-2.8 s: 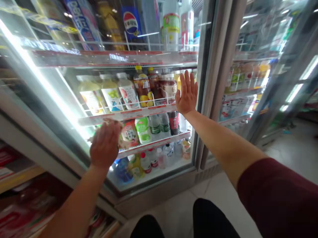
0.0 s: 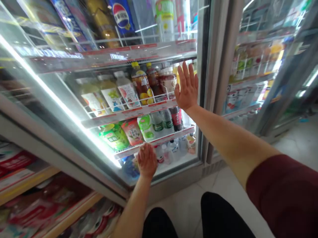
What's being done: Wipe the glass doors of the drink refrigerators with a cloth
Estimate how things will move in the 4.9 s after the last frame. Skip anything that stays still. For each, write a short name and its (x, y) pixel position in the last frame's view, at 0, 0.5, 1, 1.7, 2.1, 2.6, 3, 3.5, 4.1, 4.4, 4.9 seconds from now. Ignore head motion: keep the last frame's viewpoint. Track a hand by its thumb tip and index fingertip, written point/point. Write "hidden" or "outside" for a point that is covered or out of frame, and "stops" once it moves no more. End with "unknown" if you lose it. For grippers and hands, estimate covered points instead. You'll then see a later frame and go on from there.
beige and brown patterned cloth: (144, 153) (146, 151) (136, 134) (156, 142) (178, 144) (180, 141) (187, 136) (185, 128) (174, 120) (164, 134) (134, 75)
left hand: (153, 152)/(152, 143) (147, 153)/(153, 146) (146, 138)/(144, 128) (140, 155)/(140, 143) (124, 147)/(119, 139) (125, 148)/(119, 140) (125, 147)/(118, 140) (124, 147)/(118, 140) stops
right hand: (178, 86)/(176, 69) (178, 86)/(177, 67) (179, 96)/(175, 81) (156, 157)/(150, 147) (182, 145)/(171, 144) (180, 140)/(173, 133) (187, 135)/(187, 124) (186, 130)/(184, 119) (177, 125)/(172, 114) (166, 139)/(157, 135) (144, 85)/(127, 78)

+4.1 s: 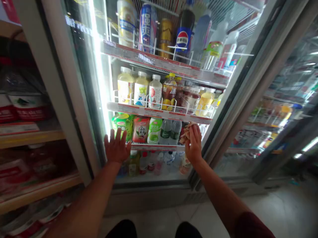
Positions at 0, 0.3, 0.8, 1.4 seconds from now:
beige and brown patterned cloth: (188, 134) (172, 143) (175, 84) (185, 49)
left hand: (130, 142)/(126, 131) (130, 141)/(126, 131) (129, 141)/(125, 130) (127, 115)/(123, 99)
right hand: (188, 140)/(190, 129) (172, 149)/(166, 142) (179, 96)/(169, 84) (184, 74)/(178, 51)

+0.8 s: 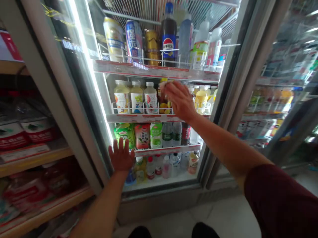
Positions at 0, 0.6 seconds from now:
beige and brown patterned cloth: (167, 89) (170, 55)
left hand: (133, 148)/(127, 139) (126, 125)/(120, 111)
right hand: (172, 99)/(161, 90) (173, 78)/(164, 58)

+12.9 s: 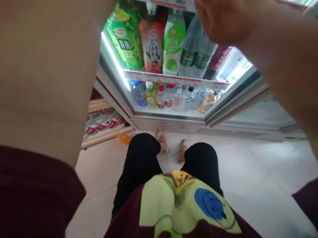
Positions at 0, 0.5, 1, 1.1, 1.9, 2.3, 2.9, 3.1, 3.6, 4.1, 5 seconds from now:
beige and brown patterned cloth: hidden hidden outside outside hidden outside (149, 41) (154, 20) outside hidden hidden

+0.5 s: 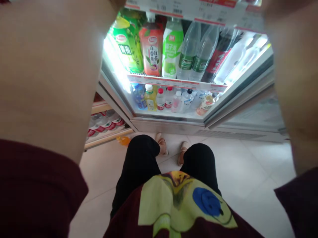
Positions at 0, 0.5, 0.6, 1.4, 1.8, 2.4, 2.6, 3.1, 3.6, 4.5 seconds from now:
beige and brown patterned cloth: hidden outside outside hidden outside (148, 49) (152, 31) outside hidden hidden

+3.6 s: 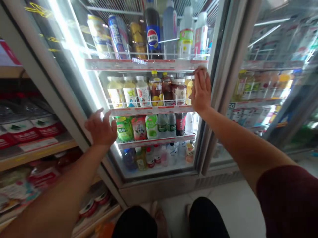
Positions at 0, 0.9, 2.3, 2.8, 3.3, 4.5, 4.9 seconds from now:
beige and brown patterned cloth: (198, 77) (151, 24) outside (130, 9) (118, 33) (134, 36) (142, 39)
left hand: (117, 120)/(112, 108) (115, 72)/(108, 53) (114, 72)/(108, 53) (114, 70)/(108, 53) (133, 54)/(128, 38) (135, 49)/(132, 27) (142, 46)/(144, 29)
right hand: (191, 91)/(188, 76) (157, 47)/(145, 30) (192, 13)/outside (123, 31)/(120, 3) (157, 41)/(152, 17) (169, 58)/(167, 37) (170, 58)/(167, 36)

